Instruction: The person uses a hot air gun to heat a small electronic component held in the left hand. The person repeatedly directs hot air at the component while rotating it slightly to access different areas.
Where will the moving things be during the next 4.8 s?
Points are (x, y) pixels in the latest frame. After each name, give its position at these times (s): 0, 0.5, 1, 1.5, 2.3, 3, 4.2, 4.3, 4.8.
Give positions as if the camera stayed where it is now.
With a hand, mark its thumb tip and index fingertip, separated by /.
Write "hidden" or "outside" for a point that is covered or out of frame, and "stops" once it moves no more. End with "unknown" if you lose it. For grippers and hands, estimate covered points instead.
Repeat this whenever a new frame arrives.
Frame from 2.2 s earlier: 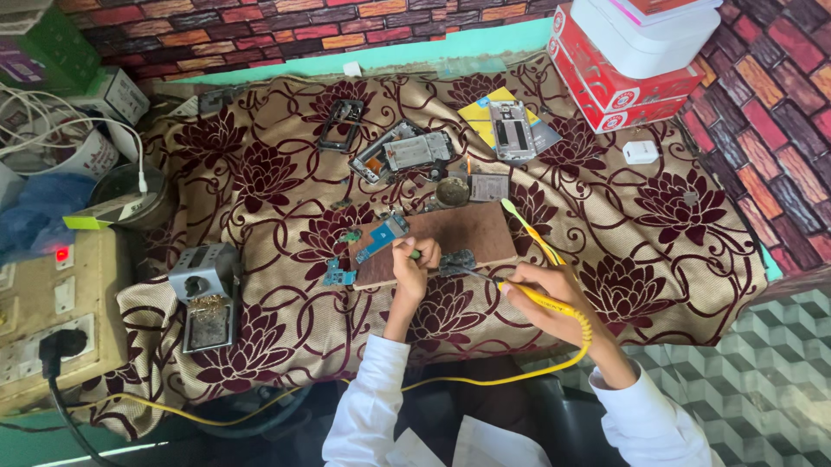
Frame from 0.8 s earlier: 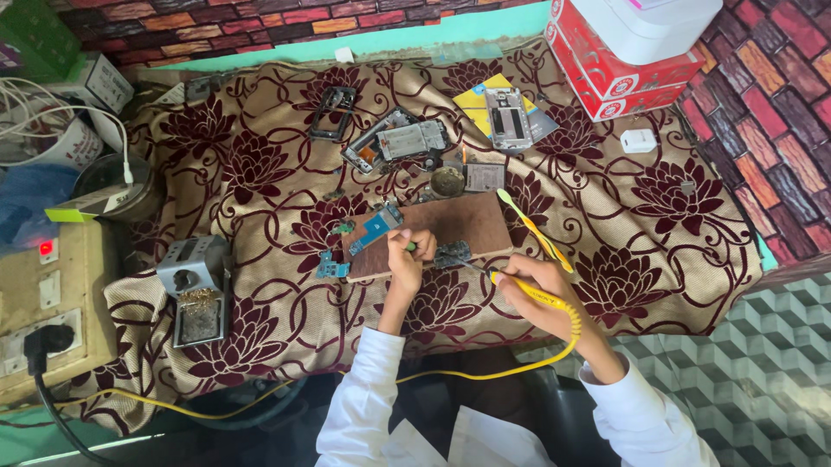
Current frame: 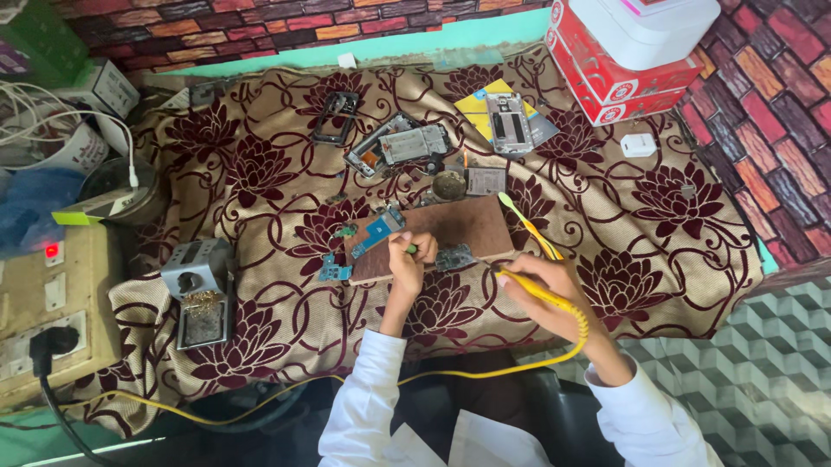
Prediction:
right hand: (503, 283)/(506, 280) (512, 289)/(507, 264) (517, 276)/(523, 269) (504, 281)/(506, 274) (503, 284)/(511, 283) (505, 281)/(515, 285) (504, 284)/(518, 292) stops

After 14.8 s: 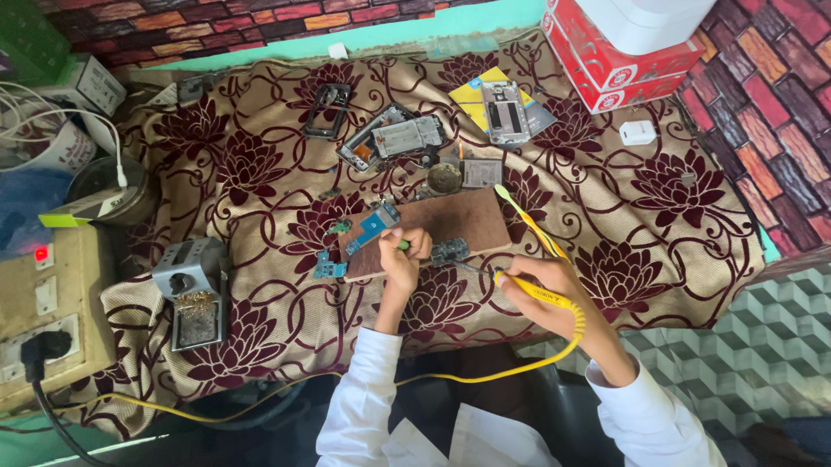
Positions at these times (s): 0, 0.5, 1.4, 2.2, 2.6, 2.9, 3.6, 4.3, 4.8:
yellow soldering iron: (526, 288) (523, 291) (525, 290) (522, 290) (522, 295) stops

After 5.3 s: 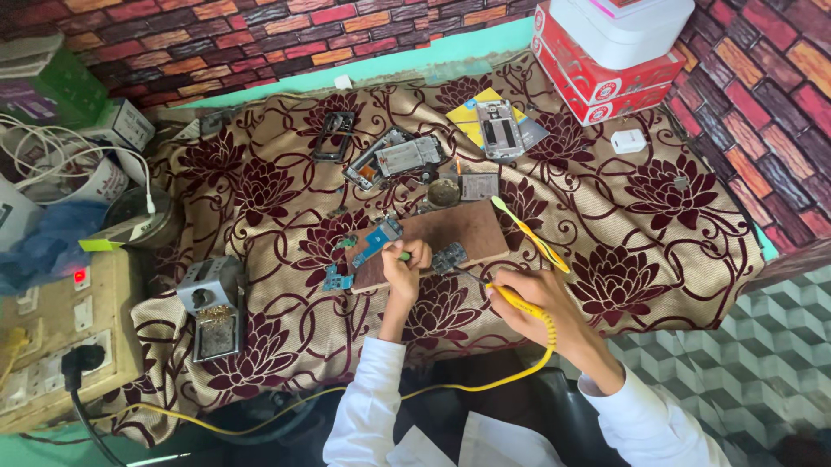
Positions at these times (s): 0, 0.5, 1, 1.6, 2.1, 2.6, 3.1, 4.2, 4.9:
yellow soldering iron: (513, 300) (519, 295) (523, 283) (533, 273) (532, 273) (531, 279) (522, 285) stops
green-handled screwdriver: (405, 257) (409, 269) (401, 273) (421, 260) (420, 232) (411, 234) (410, 263) (389, 249) (402, 248)
small dark circuit board: (448, 257) (450, 260) (436, 265) (435, 267) (432, 243) (428, 246) (429, 261) stops
left hand: (396, 241)/(405, 263) (401, 257)/(407, 276) (385, 263)/(410, 282) (432, 264)/(425, 253) (431, 235)/(422, 225) (423, 237)/(408, 234) (416, 257)/(403, 263) (375, 233)/(394, 252) (389, 230)/(405, 253)
right hand: (489, 293)/(504, 297) (494, 287)/(507, 293) (499, 271)/(505, 273) (511, 262)/(518, 259) (511, 263)/(517, 260) (509, 268)/(519, 271) (497, 275)/(507, 278) (497, 277)/(508, 286) (497, 279)/(508, 286)

